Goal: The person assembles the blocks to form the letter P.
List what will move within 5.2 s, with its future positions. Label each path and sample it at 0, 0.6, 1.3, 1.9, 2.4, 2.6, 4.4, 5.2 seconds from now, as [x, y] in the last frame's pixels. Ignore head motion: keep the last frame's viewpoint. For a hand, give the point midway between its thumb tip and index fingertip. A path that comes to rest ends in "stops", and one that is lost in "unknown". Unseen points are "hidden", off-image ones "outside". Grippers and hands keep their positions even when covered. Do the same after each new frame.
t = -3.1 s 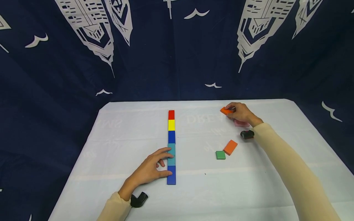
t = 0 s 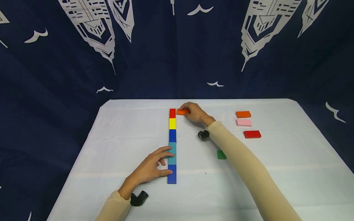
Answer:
orange rectangular block: [243, 114] [243, 114] [243, 114] [243, 114] hidden hidden [241, 113] [224, 110]
right hand: [187, 112] [190, 112] [190, 112] [204, 109] [222, 109] [227, 109] [243, 113] [226, 110]

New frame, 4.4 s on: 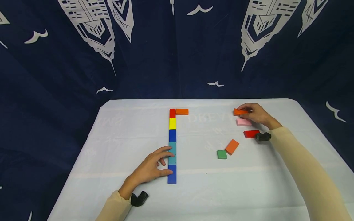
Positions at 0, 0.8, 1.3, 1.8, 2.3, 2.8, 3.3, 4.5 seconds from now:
orange rectangular block: [241, 112] [224, 110] [213, 111] [205, 112] [201, 113] [196, 113] stops
right hand: [243, 112] [226, 110] [214, 111] [206, 113] [202, 112] [198, 113] [198, 113] [216, 114]

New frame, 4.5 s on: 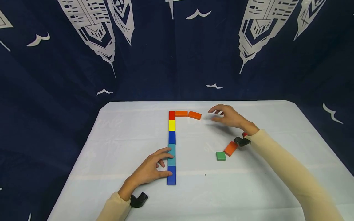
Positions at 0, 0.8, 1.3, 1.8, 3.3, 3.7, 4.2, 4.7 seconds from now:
pink rectangular block: [243, 124] [243, 124] [243, 123] [241, 120] [212, 122] [208, 123] stops
right hand: [214, 116] [243, 122] [246, 123] [243, 119] [214, 121] [211, 122] stops

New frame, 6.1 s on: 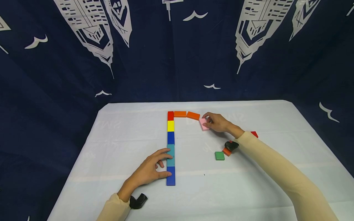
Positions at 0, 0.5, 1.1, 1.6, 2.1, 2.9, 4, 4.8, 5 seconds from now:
orange rectangular block: [227, 152] [227, 152] [227, 152] [227, 152] [230, 148] [229, 147] [210, 136] [205, 135] [205, 135]
right hand: [207, 122] [209, 120] [223, 138] [233, 147] [233, 147] [233, 147] [215, 137] [210, 137] [210, 137]

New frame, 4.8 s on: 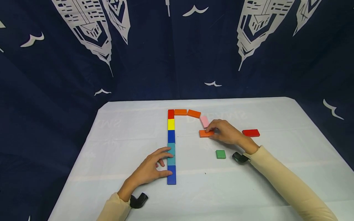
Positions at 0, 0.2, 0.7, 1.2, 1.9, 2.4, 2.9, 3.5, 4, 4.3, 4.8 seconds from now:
red rectangular block: [251, 133] [251, 133] [251, 133] [251, 133] [251, 133] [251, 133] [251, 133] [251, 133] [249, 131] [243, 129] [230, 127]
right hand: [211, 135] [211, 135] [210, 134] [209, 134] [215, 132] [238, 129] [251, 131] [253, 135] [251, 133] [246, 131] [233, 128]

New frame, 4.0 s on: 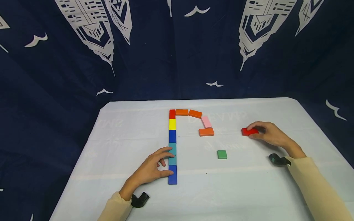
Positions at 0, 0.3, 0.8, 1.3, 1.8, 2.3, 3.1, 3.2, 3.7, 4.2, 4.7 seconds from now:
red rectangular block: [250, 131] [245, 130] [231, 127] [215, 128] [201, 128] [190, 131] [190, 133] [190, 133] [191, 133] stops
right hand: [252, 134] [247, 132] [234, 129] [218, 129] [203, 129] [192, 133] [196, 134] [197, 134] [198, 134] stops

